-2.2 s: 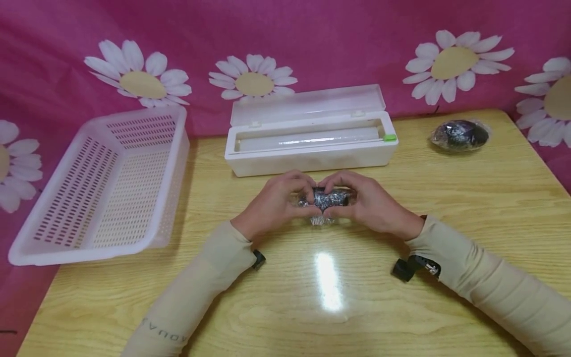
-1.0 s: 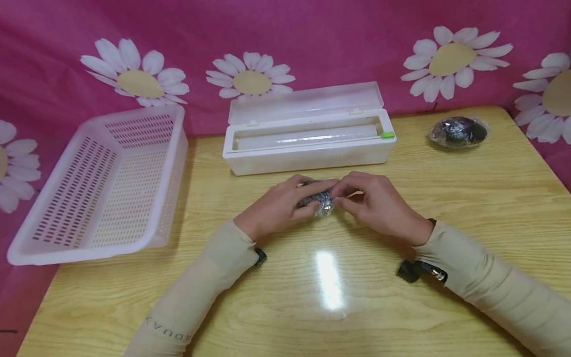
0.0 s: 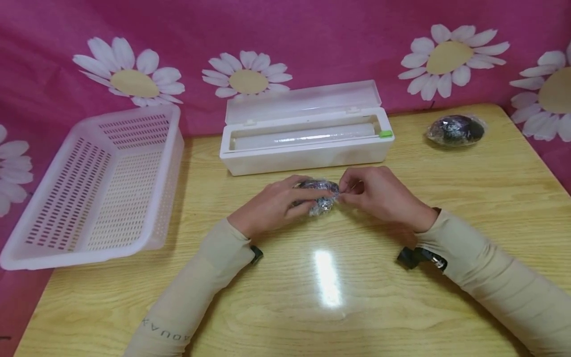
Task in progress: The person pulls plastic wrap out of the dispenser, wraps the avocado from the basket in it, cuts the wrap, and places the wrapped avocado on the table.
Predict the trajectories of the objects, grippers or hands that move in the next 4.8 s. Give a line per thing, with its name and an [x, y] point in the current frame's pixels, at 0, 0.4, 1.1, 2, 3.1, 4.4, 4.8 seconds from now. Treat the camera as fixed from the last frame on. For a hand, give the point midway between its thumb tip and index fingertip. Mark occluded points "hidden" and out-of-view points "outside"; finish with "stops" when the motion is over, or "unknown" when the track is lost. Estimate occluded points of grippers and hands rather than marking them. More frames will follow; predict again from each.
left hand: [326, 199] [324, 199] [320, 189] [324, 191] [302, 185] [308, 205] [310, 192]
right hand: [342, 195] [341, 194] [332, 189] [328, 199] [322, 190] stops

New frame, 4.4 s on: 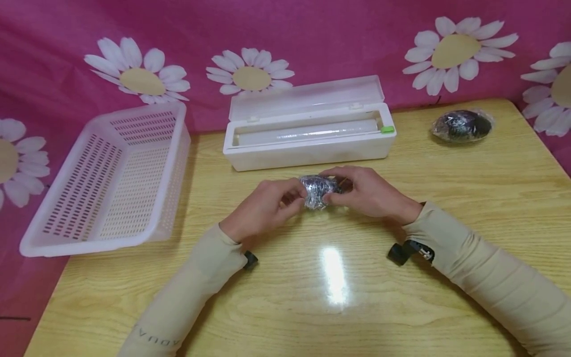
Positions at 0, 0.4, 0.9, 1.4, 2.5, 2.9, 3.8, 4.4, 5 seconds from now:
dark avocado in plastic wrap: [319, 189] [319, 190] [318, 188] [317, 185] [317, 180] [317, 179] stops
left hand: [308, 200] [311, 187] [313, 190] [320, 182] [316, 179] [316, 173] [316, 177] [314, 176] [313, 172]
right hand: [324, 187] [324, 187] [329, 185] [335, 182] [324, 184] [325, 188] [330, 178] stops

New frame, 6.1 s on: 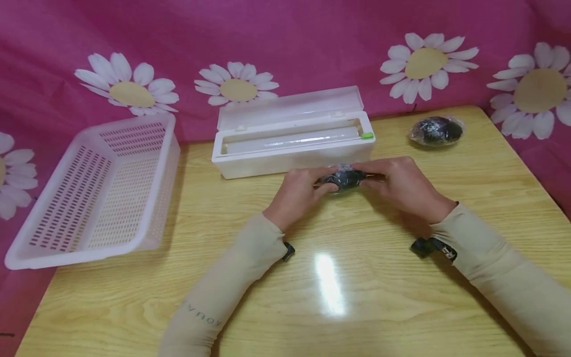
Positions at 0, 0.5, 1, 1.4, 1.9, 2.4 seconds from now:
dark avocado in plastic wrap: [344, 178] [375, 177] [409, 172] [427, 170] [438, 168] [434, 171]
left hand: [341, 177] [371, 176] [401, 171] [418, 167] [430, 165] [417, 169]
right hand: [357, 175] [390, 174] [423, 171] [441, 168] [454, 167] [447, 167]

